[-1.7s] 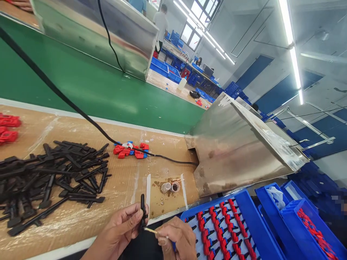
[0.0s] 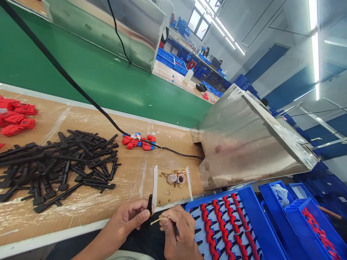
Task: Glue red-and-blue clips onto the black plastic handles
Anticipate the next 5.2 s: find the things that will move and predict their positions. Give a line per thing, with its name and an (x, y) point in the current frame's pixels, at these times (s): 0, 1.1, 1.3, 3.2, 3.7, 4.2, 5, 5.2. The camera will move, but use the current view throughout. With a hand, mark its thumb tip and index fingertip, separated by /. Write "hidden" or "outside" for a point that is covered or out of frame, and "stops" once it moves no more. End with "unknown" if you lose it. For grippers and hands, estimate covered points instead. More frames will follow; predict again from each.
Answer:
black plastic handle: (150, 209) (146, 211) (147, 212) hidden (107, 200) (108, 202) (113, 197) (111, 199)
thin wooden glue stick: (157, 220) (164, 224) (159, 227) hidden hidden hidden hidden hidden
red-and-blue plastic clip: hidden hidden hidden hidden (148, 155) (144, 183) (150, 201) (159, 204)
left hand: (150, 209)/(147, 223) (145, 212)/(149, 213) (147, 212)/(151, 213) unknown
right hand: (165, 220)/(159, 223) (177, 227)/(170, 223) (171, 232)/(164, 228) (150, 163)/(147, 144) (147, 161)/(147, 148) (147, 182)/(138, 177) (143, 229)/(148, 195) (149, 223)/(152, 203)

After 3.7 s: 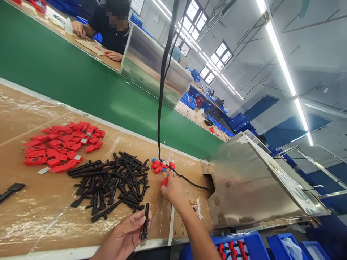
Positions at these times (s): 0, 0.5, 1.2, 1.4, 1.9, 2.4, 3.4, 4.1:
black plastic handle: (146, 222) (142, 225) (143, 221) (147, 221) (156, 222) (160, 225) (155, 226) (155, 221)
red-and-blue plastic clip: (165, 182) (176, 210) (181, 228) (185, 233) (172, 236) (167, 239) (160, 242) (161, 236)
left hand: (150, 219)/(146, 218) (143, 222)/(144, 217) (145, 218)/(145, 215) (150, 217)/(149, 216) (159, 217)/(157, 217) (166, 220)/(161, 227) (160, 222)/(152, 235) (157, 221)/(157, 227)
right hand: (165, 188)/(165, 176) (180, 209)/(169, 203) (181, 252)/(176, 223) (182, 249)/(177, 232) (176, 237)/(163, 229) (170, 239)/(165, 222) (157, 251)/(162, 228) (164, 245)/(154, 230)

